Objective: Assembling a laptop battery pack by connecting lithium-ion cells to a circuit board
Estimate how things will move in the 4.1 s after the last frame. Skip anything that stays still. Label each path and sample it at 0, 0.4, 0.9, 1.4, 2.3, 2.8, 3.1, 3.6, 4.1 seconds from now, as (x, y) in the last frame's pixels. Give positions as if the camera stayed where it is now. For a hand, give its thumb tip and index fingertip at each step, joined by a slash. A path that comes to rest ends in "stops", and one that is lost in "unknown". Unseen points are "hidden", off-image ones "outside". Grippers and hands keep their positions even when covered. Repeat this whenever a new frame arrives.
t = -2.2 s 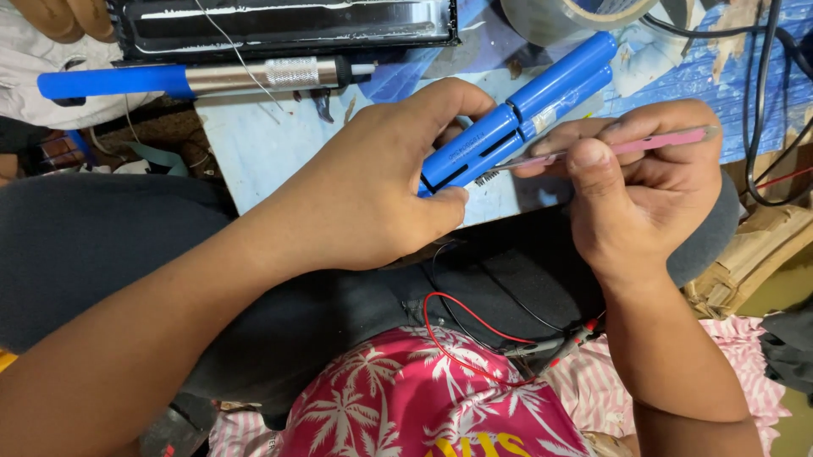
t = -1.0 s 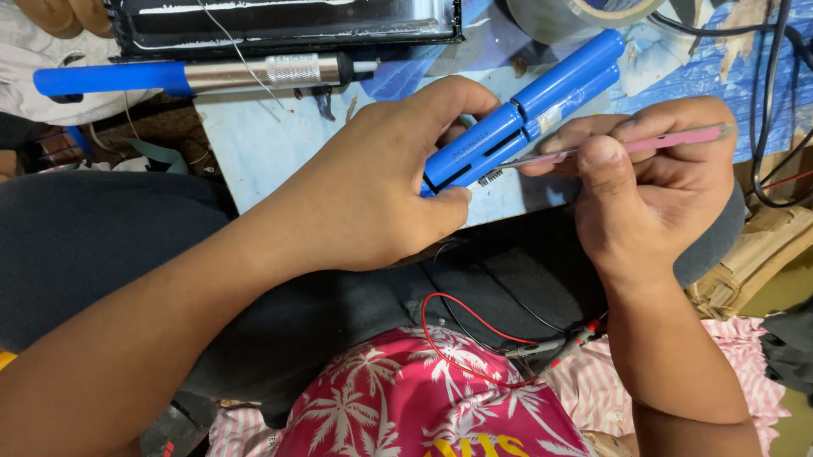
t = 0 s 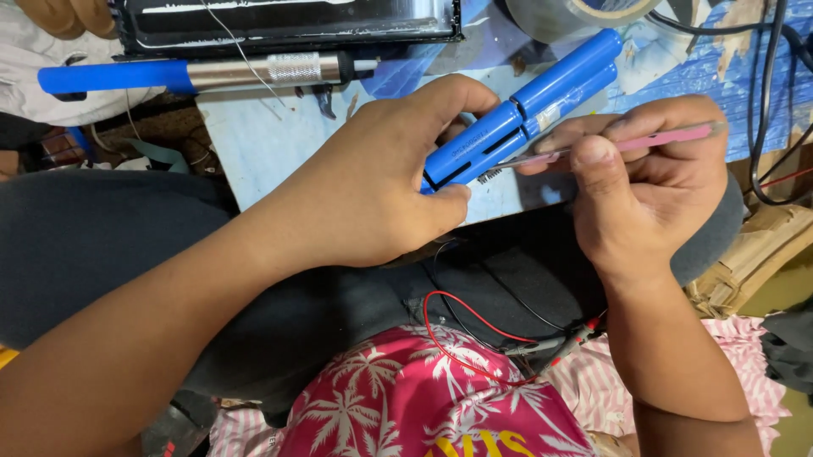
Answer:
blue battery cell pack with circuit board: (481, 149) (481, 149) (479, 149) (478, 148) (475, 147) (474, 142) (473, 138) stops
pink tweezers: (612, 146) (613, 146) (610, 150) (608, 152) (610, 238) (583, 251) (563, 244) (565, 242) (580, 244)
left hand: (457, 193)/(498, 132) (457, 193)/(496, 134) (457, 194)/(498, 133) (456, 193)/(496, 134) (445, 197)/(487, 136) (451, 191)/(485, 121) (454, 190)/(484, 117) (453, 189)/(482, 116) (455, 203)/(488, 126)
right hand: (595, 137)/(625, 137) (593, 137)/(623, 137) (591, 143)/(619, 141) (587, 146)/(618, 141) (588, 239)/(601, 227) (548, 254)/(580, 253) (535, 245)/(549, 241) (533, 243)/(546, 237) (552, 241)/(574, 236)

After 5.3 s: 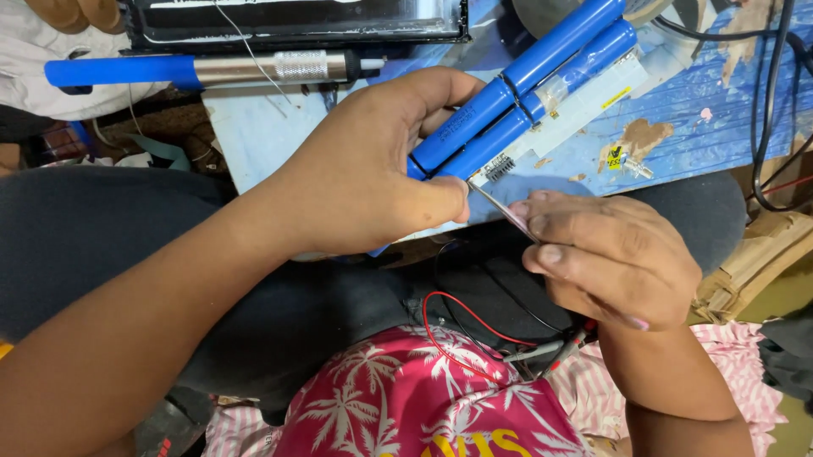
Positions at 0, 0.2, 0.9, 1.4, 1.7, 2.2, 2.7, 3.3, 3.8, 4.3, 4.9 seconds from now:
blue battery cell pack with circuit board: (476, 140) (476, 140) (477, 140) (479, 141) (477, 140) (474, 138) (523, 164) (505, 151) (540, 161) (551, 161) (560, 165)
pink tweezers: (556, 254) (556, 255) (565, 252) (565, 252) (582, 258) (612, 261) (653, 266) (634, 218) (635, 202) (671, 174) (678, 174)
left hand: (459, 204)/(495, 128) (457, 205)/(493, 133) (459, 208)/(495, 130) (460, 208)/(496, 129) (455, 203)/(496, 141) (449, 203)/(502, 138) (514, 235)/(534, 129) (542, 202)/(510, 140) (570, 216)/(538, 151) (598, 205)/(546, 140) (604, 224)/(565, 143)
right hand: (544, 264)/(549, 253) (536, 266)/(547, 256) (541, 258)/(554, 251) (557, 264)/(560, 251) (553, 262)/(579, 255) (591, 275)/(614, 257) (580, 245)/(599, 225) (557, 229)/(581, 188) (599, 214)/(565, 197) (645, 191)/(595, 199) (653, 199)/(604, 203)

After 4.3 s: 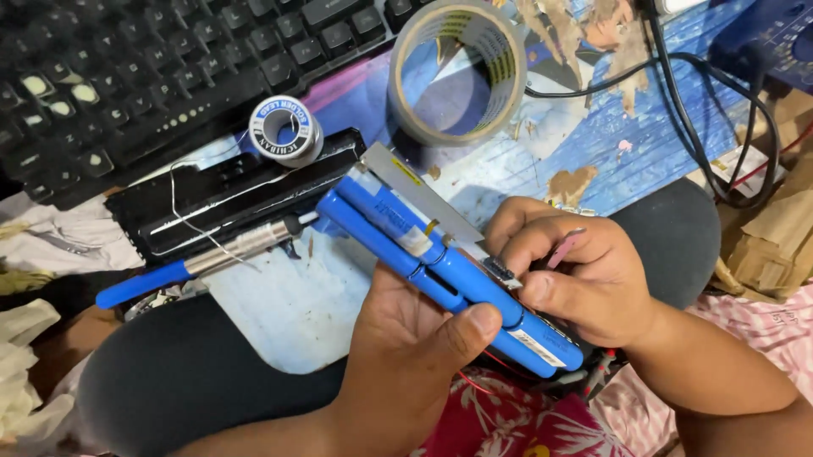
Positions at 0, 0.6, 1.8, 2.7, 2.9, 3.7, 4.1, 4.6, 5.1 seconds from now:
blue battery cell pack with circuit board: (451, 269) (456, 274) (454, 268) (423, 269) (403, 276) (352, 297) (376, 284) (405, 286) (418, 297)
pink tweezers: (555, 255) (560, 255) (560, 256) (626, 285) (618, 290) (590, 291) (583, 295) (582, 304) (549, 267)
left hand: (484, 311)/(452, 243) (497, 323)/(461, 249) (494, 316)/(460, 263) (414, 308)/(445, 185) (383, 321)/(440, 269) (320, 327)/(410, 322) (359, 295)/(418, 303) (372, 242)/(455, 276) (404, 284)/(474, 285)
right hand: (528, 283)/(507, 283) (537, 288)/(512, 288) (542, 294)/(519, 289) (601, 308)/(551, 296) (636, 281)/(562, 290) (624, 269)/(549, 298) (631, 275)/(554, 305) (637, 281)/(558, 310) (566, 284)/(510, 229)

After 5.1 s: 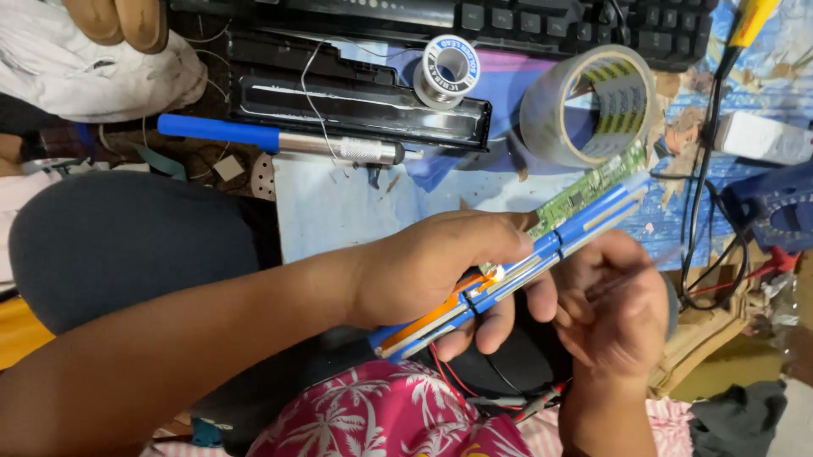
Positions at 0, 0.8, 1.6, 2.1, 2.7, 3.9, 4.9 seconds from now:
blue battery cell pack with circuit board: (514, 264) (590, 278) (590, 280) (591, 279) (587, 278) (582, 280) (591, 288)
pink tweezers: (616, 284) (679, 301) (677, 301) (680, 300) (677, 298) (681, 296) (684, 300)
left hand: (528, 245)/(557, 275) (544, 287)/(563, 276) (549, 287)/(583, 266) (551, 286)/(580, 262) (548, 286)/(576, 260) (547, 288)/(574, 268) (541, 293)/(578, 273)
right hand: (636, 300)/(585, 246) (675, 291)/(647, 270) (669, 286)/(651, 255) (667, 287)/(644, 237) (669, 287)/(636, 233) (675, 297)/(642, 233) (671, 305)/(632, 264)

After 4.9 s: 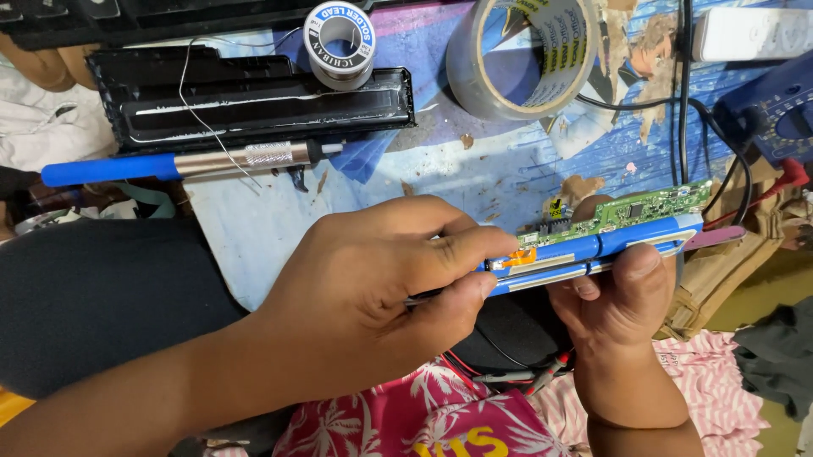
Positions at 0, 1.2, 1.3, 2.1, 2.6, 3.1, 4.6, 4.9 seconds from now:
right hand: (645, 258)/(605, 215) (645, 259)/(615, 224) (642, 258)/(618, 222) (639, 258)/(609, 221) (642, 260)/(617, 224) (640, 259)/(620, 229) (642, 257)/(611, 228) (639, 259)/(611, 228)

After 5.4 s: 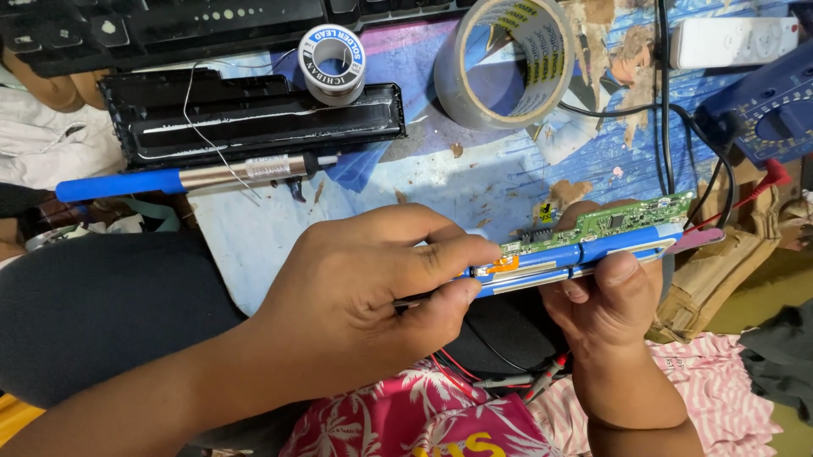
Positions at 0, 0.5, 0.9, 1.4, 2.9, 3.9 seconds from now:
blue battery cell pack with circuit board: (527, 261) (527, 262) (516, 260) (506, 256) (438, 212) (432, 218)
pink tweezers: (650, 251) (651, 252) (642, 249) (643, 252) (578, 230) outside
blue multimeter with test leads: (767, 112) (767, 112) (767, 112) (767, 112) (767, 112) outside
left hand: (459, 281)/(495, 257) (458, 277)/(494, 257) (464, 268)/(488, 262) (476, 272)/(482, 263) (404, 242)/(407, 242) (791, 134)/(777, 131)
right hand: (617, 260)/(591, 237) (618, 265)/(586, 262) (604, 265)/(594, 224) (581, 282)/(592, 233) (524, 239)/(535, 187) (787, 152)/(810, 116)

